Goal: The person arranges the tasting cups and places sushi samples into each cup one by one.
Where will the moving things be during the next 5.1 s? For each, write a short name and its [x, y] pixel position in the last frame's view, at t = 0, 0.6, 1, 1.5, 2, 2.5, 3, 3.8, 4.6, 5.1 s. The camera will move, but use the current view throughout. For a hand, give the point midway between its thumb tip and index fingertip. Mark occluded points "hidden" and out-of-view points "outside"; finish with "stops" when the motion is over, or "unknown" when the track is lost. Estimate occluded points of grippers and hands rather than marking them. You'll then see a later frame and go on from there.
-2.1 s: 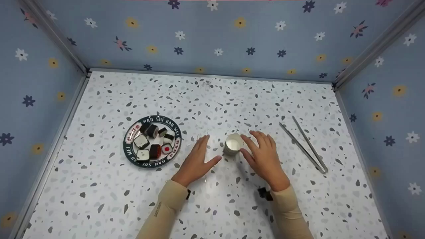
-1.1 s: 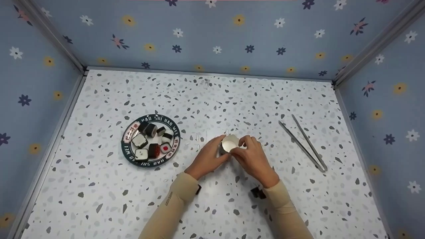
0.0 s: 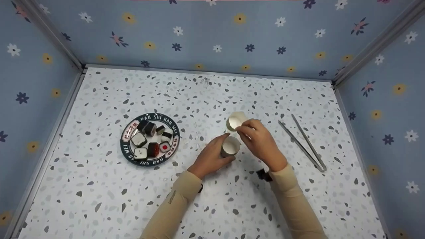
green paper tasting cup: [235, 121] [213, 105] stops
white patterned paper tasting cup: [230, 146] [228, 149] [228, 149] [227, 148] [227, 148] [227, 148] [227, 148] [229, 146] [232, 107] [228, 105]
right hand: [232, 128] [211, 108] [210, 106] [226, 119] [225, 151] [226, 154] [225, 154] [227, 152] [229, 112] [225, 107]

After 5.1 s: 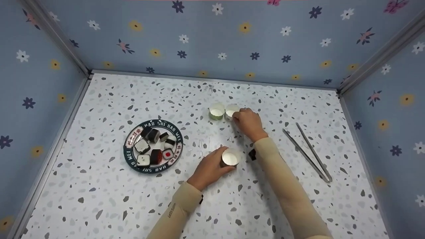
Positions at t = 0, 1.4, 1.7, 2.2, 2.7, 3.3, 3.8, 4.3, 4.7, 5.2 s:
green paper tasting cup: [230, 158] [231, 158] [231, 157] [231, 157] [232, 157] [244, 135] [252, 115] [247, 115] stops
right hand: [229, 115] [230, 163] [229, 162] [230, 162] [230, 162] [242, 140] [248, 117] [243, 118] [244, 116] [241, 140]

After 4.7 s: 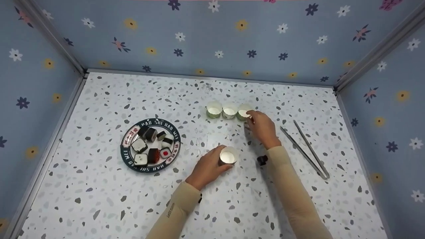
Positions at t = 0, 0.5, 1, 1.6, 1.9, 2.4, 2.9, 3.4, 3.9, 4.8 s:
red-patterned white paper tasting cup: [228, 156] [228, 156] [228, 155] [228, 156] [228, 155] [230, 153] [255, 122] [260, 114] stops
right hand: [242, 114] [239, 137] [229, 159] [229, 161] [228, 160] [230, 159] [252, 128] [256, 118] [256, 116] [230, 158]

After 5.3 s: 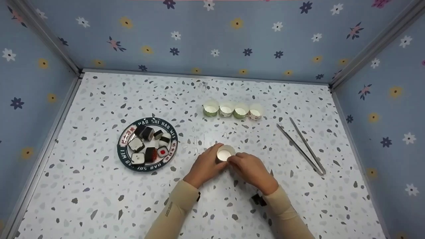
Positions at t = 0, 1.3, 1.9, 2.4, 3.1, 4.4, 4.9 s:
red-patterned white paper tasting cup: [225, 154] [223, 129] [210, 123] stops
red-patterned white paper tasting cup: hidden [225, 155] [226, 155] [226, 154] [225, 154] [227, 153] [230, 130]
right hand: [224, 159] [223, 131] [210, 125] [212, 122] [225, 159] [227, 158] [229, 133]

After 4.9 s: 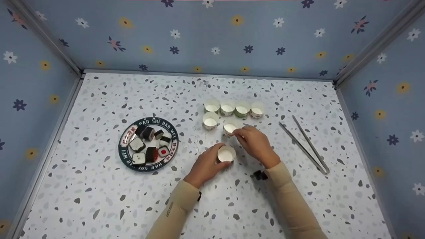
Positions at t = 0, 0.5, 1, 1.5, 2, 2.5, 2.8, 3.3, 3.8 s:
right hand: [229, 132] [225, 126] [226, 123] [228, 155] stops

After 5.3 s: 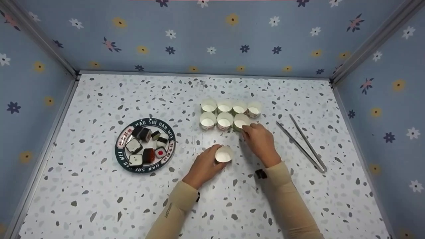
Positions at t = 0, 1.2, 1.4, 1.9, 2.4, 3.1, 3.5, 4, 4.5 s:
white patterned paper tasting cup: [223, 155] [224, 155] [228, 153] [260, 123] stops
left hand: [220, 152] [219, 152] [218, 152] [219, 153] [219, 153] [218, 154] [218, 160] [211, 158] [163, 149]
right hand: [237, 127] [225, 160] [227, 158] [255, 129] [253, 126] [253, 135] [248, 149] [249, 151] [255, 148]

